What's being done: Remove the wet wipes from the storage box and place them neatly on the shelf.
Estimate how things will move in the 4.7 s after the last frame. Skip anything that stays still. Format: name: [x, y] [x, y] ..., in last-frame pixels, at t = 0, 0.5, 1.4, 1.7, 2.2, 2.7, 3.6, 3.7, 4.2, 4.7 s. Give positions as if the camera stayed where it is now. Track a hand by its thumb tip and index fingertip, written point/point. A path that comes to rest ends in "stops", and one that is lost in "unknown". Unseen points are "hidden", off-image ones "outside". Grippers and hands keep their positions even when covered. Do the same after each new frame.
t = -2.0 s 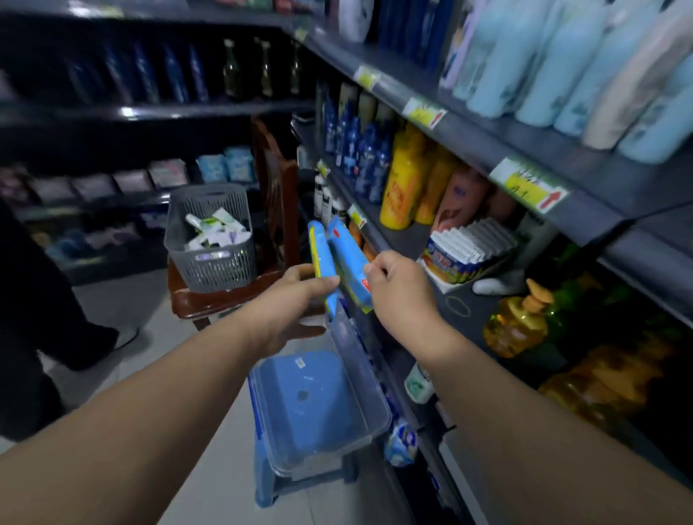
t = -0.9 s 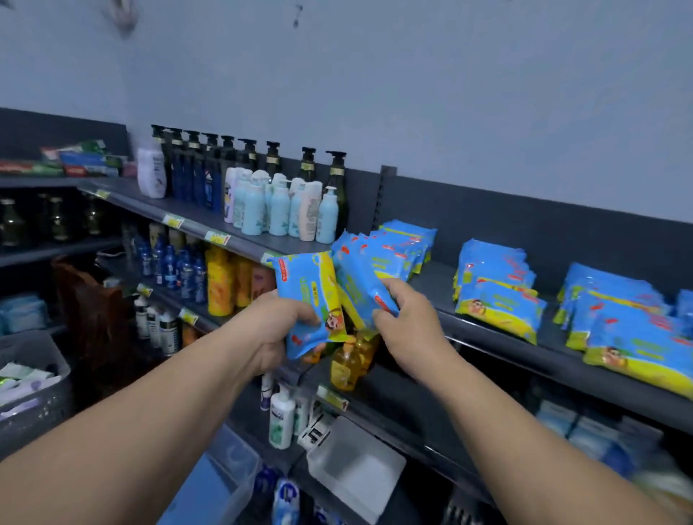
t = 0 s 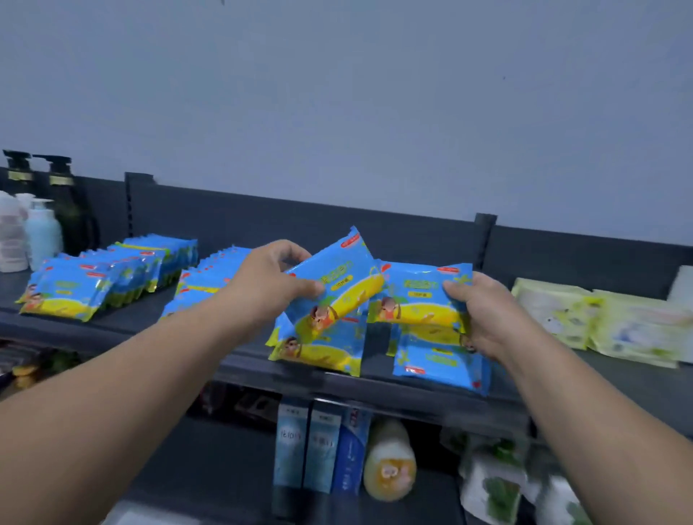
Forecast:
blue and yellow wet wipes pack: [334, 286] [416, 324] [451, 359] stops
blue and yellow wet wipes pack: [422, 296] [460, 353] [467, 327] [457, 326] stops
blue and yellow wet wipes pack: [440, 359] [440, 359] [440, 359] [440, 359] [454, 316] [461, 311] [455, 299] [446, 303] [449, 314] hidden
blue and yellow wet wipes pack: hidden hidden hidden hidden hidden hidden [449, 323] [449, 323] [446, 324] [469, 314]
left hand: [322, 294]/[313, 273] [409, 320]/[407, 299] [443, 349]/[431, 301] [446, 354]/[430, 308] [450, 344]/[434, 304] [450, 304]/[437, 288] [437, 284]/[419, 248] [427, 289]/[420, 261] [431, 303]/[432, 292] [453, 308]/[462, 308]
right hand: [439, 286]/[435, 282] [470, 344]/[468, 333] [500, 317]/[496, 327] [481, 322]/[487, 327] [473, 323]/[474, 327] [485, 296]/[485, 296] [469, 293]/[456, 289] [458, 296]/[443, 293] [472, 321]/[484, 322] [477, 280]/[478, 285]

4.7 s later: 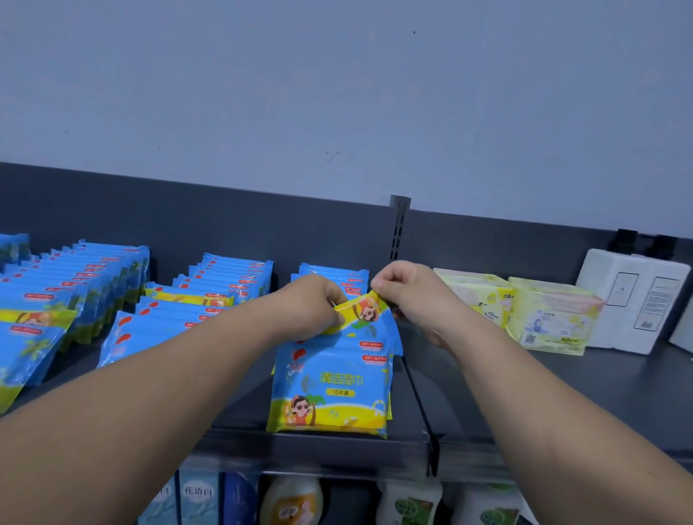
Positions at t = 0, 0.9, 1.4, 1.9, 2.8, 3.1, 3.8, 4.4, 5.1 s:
blue and yellow wet wipes pack: [363, 323] [324, 323] [331, 332] stops
left hand: [341, 317]/[354, 316] [291, 290]/[302, 282] [327, 328]/[326, 325] [312, 314]/[305, 314] [311, 310]/[307, 315] [294, 315]/[302, 313] [312, 309]/[307, 311] [344, 287]/[315, 270] [323, 286]/[311, 263]
right hand: [372, 280]/[372, 287] [329, 303]/[321, 318] [342, 332]/[337, 326] [344, 328]/[342, 318] [355, 297]/[360, 289] [354, 293]/[341, 295] [347, 308]/[346, 309] [336, 291]/[354, 271] [343, 289]/[350, 270]

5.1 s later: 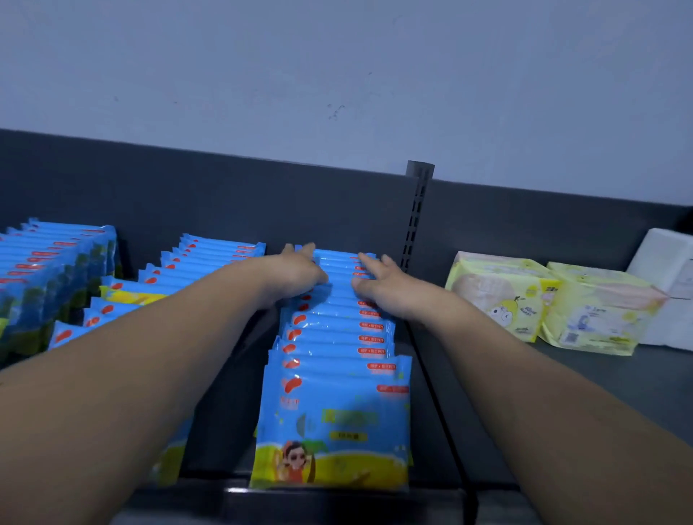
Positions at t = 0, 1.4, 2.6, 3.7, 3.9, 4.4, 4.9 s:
blue and yellow wet wipes pack: [135, 297] [135, 297] [154, 303] [138, 269] [152, 272] [177, 302] [176, 315]
left hand: [324, 278]/[310, 247] [334, 351]/[312, 328] [76, 290]/[104, 281] [110, 248]/[94, 253] [110, 286]/[108, 277] [143, 286]/[161, 278] [150, 302]/[163, 291]
right hand: [349, 283]/[357, 256] [351, 364]/[338, 355] [198, 298]/[203, 279] [152, 244]/[153, 247] [182, 265]/[185, 264] [190, 271]/[201, 253] [175, 313]/[182, 292]

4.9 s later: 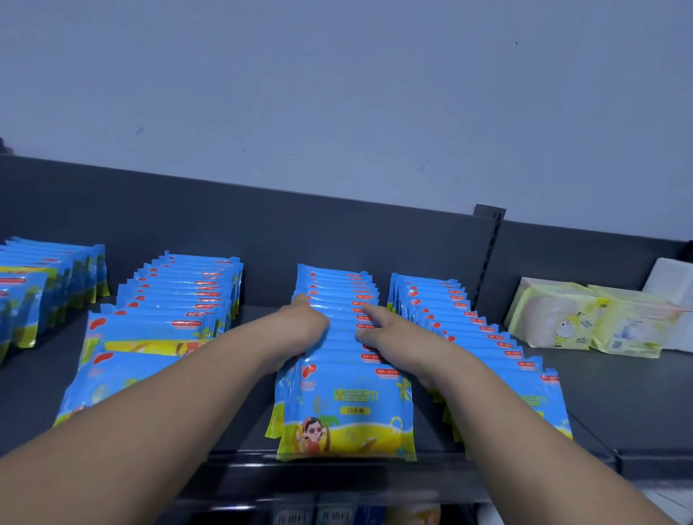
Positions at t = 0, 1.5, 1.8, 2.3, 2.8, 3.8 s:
blue and yellow wet wipes pack: [154, 347] [154, 347] [154, 347] [154, 347] [154, 347] [191, 329]
left hand: [318, 321]/[316, 312] [344, 267]/[320, 245] [347, 361]/[348, 310] [340, 418]/[331, 328] [181, 405]/[159, 286] [118, 426]/[99, 296]
right hand: [360, 328]/[352, 311] [350, 270]/[361, 252] [356, 377]/[365, 301] [345, 437]/[359, 336] [185, 389]/[208, 310] [227, 290]/[204, 293]

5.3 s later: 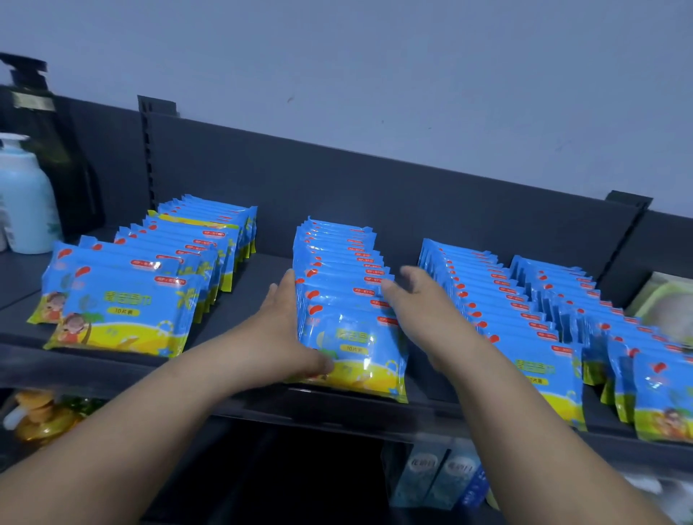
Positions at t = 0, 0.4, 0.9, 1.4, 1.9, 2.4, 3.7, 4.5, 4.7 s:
left hand: [337, 364]/[322, 284] [341, 318]/[307, 271] [329, 258]/[319, 247] [325, 241]/[317, 237] [325, 239]/[319, 233] [333, 239]/[319, 200] [115, 317]/[125, 228] [132, 247]/[132, 217] [144, 218]/[148, 221]
right hand: [381, 276]/[381, 269] [370, 274]/[381, 272] [356, 260]/[366, 259] [352, 244]/[354, 246] [347, 239]/[362, 230] [356, 241]/[373, 211] [135, 307]/[175, 251] [125, 265]/[192, 240] [144, 246]/[221, 224]

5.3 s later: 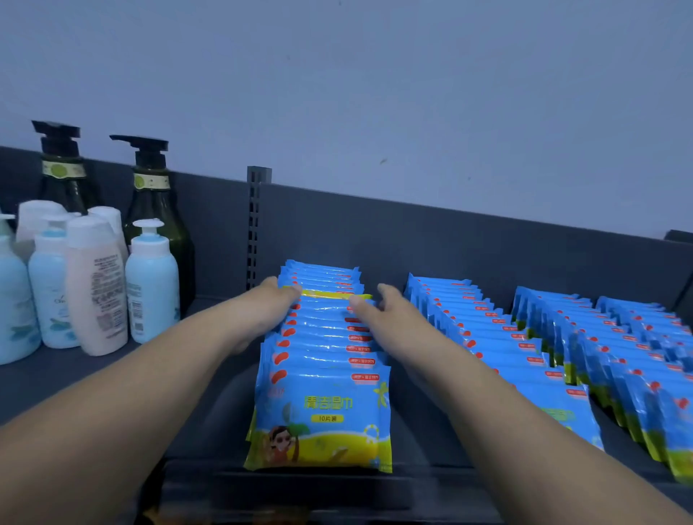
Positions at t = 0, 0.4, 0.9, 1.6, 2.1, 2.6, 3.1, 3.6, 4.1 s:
blue and yellow wet wipes pack: [330, 296] [334, 297] [346, 278] [346, 298] [354, 299] [345, 279] [321, 286] [313, 294] [319, 302]
left hand: [300, 286]/[295, 297] [301, 277]/[300, 262] [331, 268]/[332, 264] [337, 279]/[337, 287] [345, 291]/[342, 296] [323, 254]/[329, 260] [281, 258]/[292, 238] [295, 279]/[299, 282] [302, 287]/[304, 301]
right hand: [350, 297]/[368, 288] [374, 296]/[366, 300] [371, 259]/[362, 266] [365, 298]/[362, 283] [365, 298]/[363, 298] [362, 292]/[365, 296] [340, 276]/[323, 277] [327, 276]/[329, 288] [332, 295]/[346, 298]

